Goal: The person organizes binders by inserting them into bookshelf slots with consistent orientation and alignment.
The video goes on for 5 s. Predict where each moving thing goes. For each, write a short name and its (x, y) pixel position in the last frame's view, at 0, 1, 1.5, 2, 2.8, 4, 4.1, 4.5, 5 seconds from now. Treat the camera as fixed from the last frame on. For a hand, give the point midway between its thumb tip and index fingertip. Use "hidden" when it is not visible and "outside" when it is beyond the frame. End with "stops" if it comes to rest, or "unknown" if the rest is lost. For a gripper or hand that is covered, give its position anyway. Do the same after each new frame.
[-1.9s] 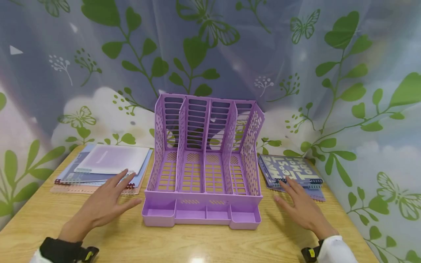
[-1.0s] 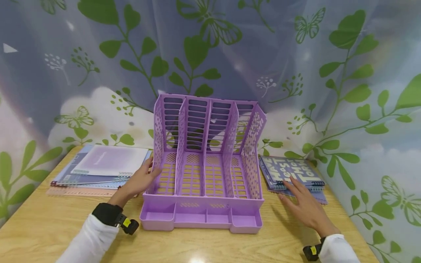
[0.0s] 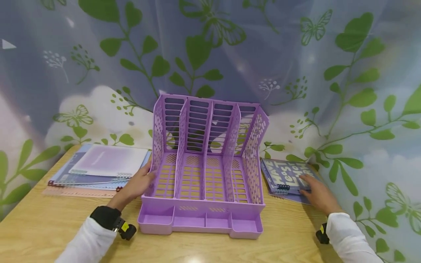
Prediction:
small blue lettered notebook with dark rings: (291, 175) (292, 156) (322, 145) (267, 135) (239, 149) (239, 153) stops
small lettered notebook with pale green rings: hidden (288, 180) (288, 180) (288, 180) (288, 180) (287, 175) (288, 173) (289, 170) (301, 155)
right hand: (295, 181) (301, 166) (316, 158) (264, 152) (236, 170) (288, 182) (288, 180) (285, 171) (303, 165)

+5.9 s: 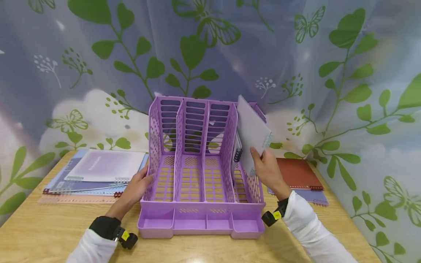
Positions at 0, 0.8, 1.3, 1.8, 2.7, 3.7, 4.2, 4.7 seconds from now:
small lettered notebook with pale green rings: (252, 134) (241, 156) stops
red-brown notebook: (296, 174) (296, 174) (296, 174) (290, 168) (292, 157) (293, 121) (232, 121) (207, 142)
right hand: (252, 156) (256, 158) (290, 179) (286, 177) (295, 164) (283, 135) (233, 136) (203, 156)

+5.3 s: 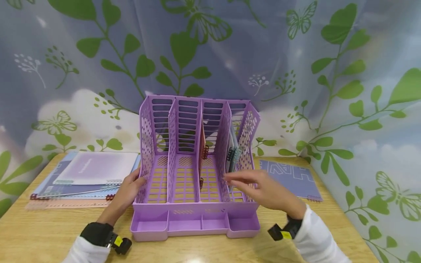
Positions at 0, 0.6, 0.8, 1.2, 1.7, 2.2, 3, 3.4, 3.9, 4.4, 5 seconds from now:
purple HAVE notebook with pink rings: (291, 179) (285, 178) (283, 172) (280, 166) (279, 166) (294, 159) (288, 105) (232, 110) (202, 144) (204, 141) (206, 144)
right hand: (229, 174) (285, 183) (281, 178) (279, 173) (279, 170) (295, 164) (287, 118) (236, 118) (205, 139) (202, 143) (206, 148)

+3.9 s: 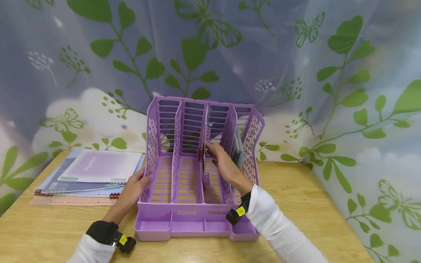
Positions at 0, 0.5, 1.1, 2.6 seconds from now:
purple HAVE notebook with pink rings: (207, 146) (209, 143) (211, 146) (209, 170)
right hand: (210, 141) (208, 145) (210, 150) (252, 165)

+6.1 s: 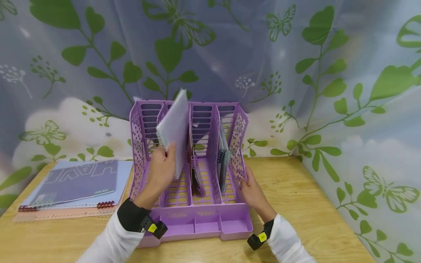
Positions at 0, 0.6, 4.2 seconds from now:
white and lilac gradient notebook: (174, 131) (190, 153) (174, 162)
left hand: (177, 147) (189, 156) unknown

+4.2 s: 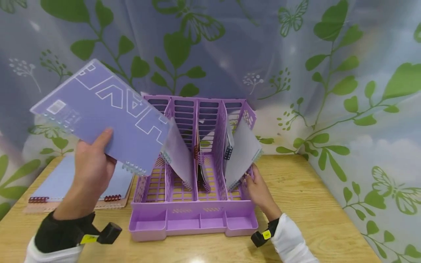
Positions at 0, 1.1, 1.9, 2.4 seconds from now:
purple HAVE notebook with pale green rings: hidden (186, 126) (192, 132) (193, 160)

